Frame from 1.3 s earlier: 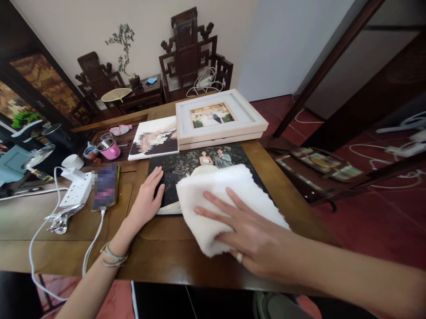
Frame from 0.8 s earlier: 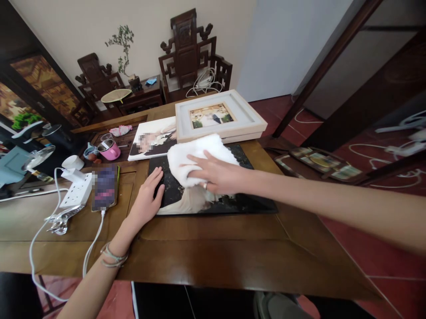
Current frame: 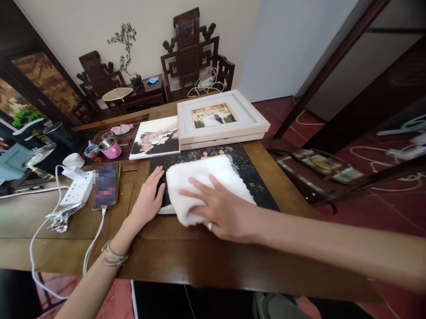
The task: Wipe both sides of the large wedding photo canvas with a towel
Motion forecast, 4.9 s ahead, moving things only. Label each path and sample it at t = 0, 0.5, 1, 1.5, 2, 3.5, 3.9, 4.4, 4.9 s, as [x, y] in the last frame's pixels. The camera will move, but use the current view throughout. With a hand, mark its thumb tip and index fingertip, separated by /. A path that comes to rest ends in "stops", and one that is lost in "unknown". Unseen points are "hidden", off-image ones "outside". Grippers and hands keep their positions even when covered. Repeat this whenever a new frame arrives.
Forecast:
white towel: [206, 186] [198, 171] [208, 184] [191, 202] [199, 161] [234, 151] [250, 188] [228, 154] [249, 198]
left hand: [165, 184]/[167, 171] [163, 184]/[167, 170] [163, 184]/[167, 171] [152, 176]/[158, 163] [165, 183]/[169, 172] stops
right hand: [209, 221]/[189, 218] [199, 199]/[184, 197] [209, 219]/[187, 214] [199, 236]/[181, 238] [195, 180]/[182, 181] [240, 173]/[229, 175] [264, 224]/[248, 228] [233, 182]/[219, 183] [263, 235]/[244, 240]

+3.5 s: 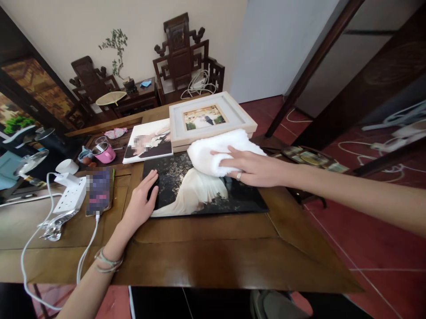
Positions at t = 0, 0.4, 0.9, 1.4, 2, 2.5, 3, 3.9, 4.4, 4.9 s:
white towel: [223, 152] [239, 188] [217, 156] [238, 198] [210, 153] [221, 220] [201, 158] [193, 158] [207, 222] [186, 158]
right hand: [229, 174]/[219, 176] [253, 223]/[238, 228] [223, 183]/[210, 184] [251, 234]/[234, 239] [208, 173]/[196, 171] [234, 259]/[209, 259] [198, 180]/[185, 177] [186, 180]/[175, 178] [212, 270]/[193, 268] [177, 180]/[165, 175]

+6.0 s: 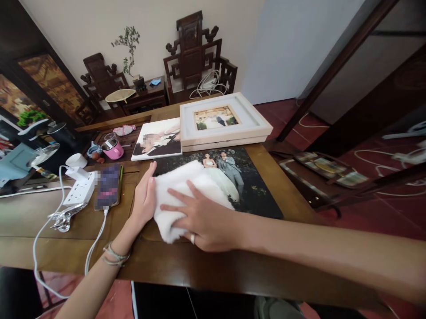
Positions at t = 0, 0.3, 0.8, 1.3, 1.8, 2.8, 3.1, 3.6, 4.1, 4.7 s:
white towel: [190, 197] [216, 201] [175, 161] [239, 158] [227, 214] [190, 201] [223, 176] [322, 214] [244, 133] [239, 170]
large wedding photo canvas: [210, 183] [210, 183] [210, 183] [210, 183] [210, 183] [209, 199] [192, 200] [236, 185] [190, 197] [203, 191]
left hand: [152, 177]/[157, 164] [166, 183]/[166, 171] [167, 186]/[169, 174] [167, 186]/[169, 174] [168, 185]/[170, 173] [93, 176]/[114, 164] [118, 196]/[140, 176] [159, 204]/[163, 199] [144, 192]/[148, 193] unknown
right hand: [186, 235]/[171, 233] [217, 236]/[198, 237] [160, 163]/[151, 161] [226, 160]/[217, 157] [235, 249]/[206, 249] [164, 248]/[166, 240] [214, 229]/[202, 223] [335, 125]/[316, 128] [276, 156]/[252, 156] [253, 188]/[229, 195]

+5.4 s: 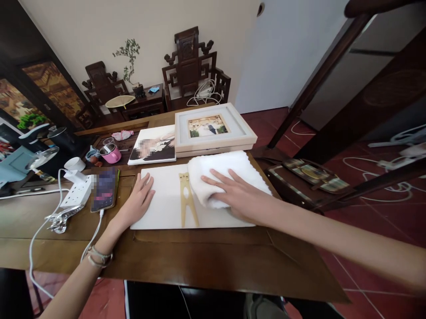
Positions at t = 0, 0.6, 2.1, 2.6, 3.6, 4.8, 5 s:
white towel: [225, 177] [227, 184] [239, 207] [216, 167] [207, 193] [189, 200] [184, 168]
right hand: [237, 200]/[211, 201] [236, 209]/[211, 213] [247, 239]/[220, 238] [218, 188]/[193, 182] [200, 217]/[181, 210] [182, 229]/[169, 224] [179, 190]/[164, 184]

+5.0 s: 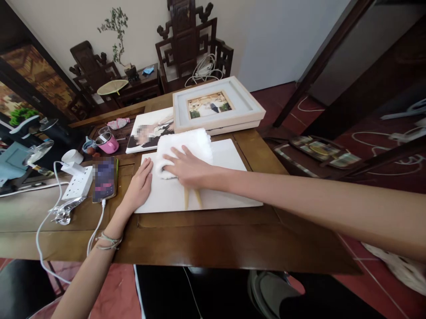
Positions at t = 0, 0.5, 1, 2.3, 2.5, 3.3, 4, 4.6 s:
white towel: [184, 152] [187, 209] [179, 161] [185, 162] [166, 155] [247, 178] [227, 150] [224, 147]
left hand: [152, 173]/[155, 161] [152, 174]/[155, 161] [151, 174]/[156, 161] [156, 178]/[158, 167] [156, 179]/[161, 170] [157, 179]/[158, 165] unknown
right hand: [180, 175]/[164, 170] [169, 238]/[165, 233] [170, 184]/[159, 181] [183, 184]/[167, 185] [159, 166]/[148, 170] [252, 205]/[231, 210] [232, 172]/[212, 175] [232, 165]/[209, 167]

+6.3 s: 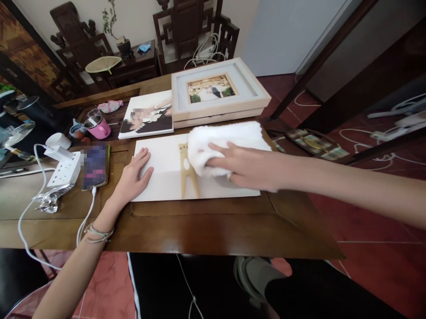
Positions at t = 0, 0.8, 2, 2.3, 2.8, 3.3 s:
white towel: [226, 148] [201, 150] [189, 195] [181, 160] [185, 195] [174, 150]
left hand: [154, 169]/[154, 153] [154, 168]/[153, 153] [149, 167]/[154, 154] [148, 166]/[153, 153] [147, 166]/[154, 154] [142, 163]/[147, 149]
right hand: [233, 169]/[205, 168] [201, 176]/[179, 173] [176, 231]/[167, 223] [174, 190]/[159, 182] [168, 227]/[162, 220] [159, 179]/[152, 170]

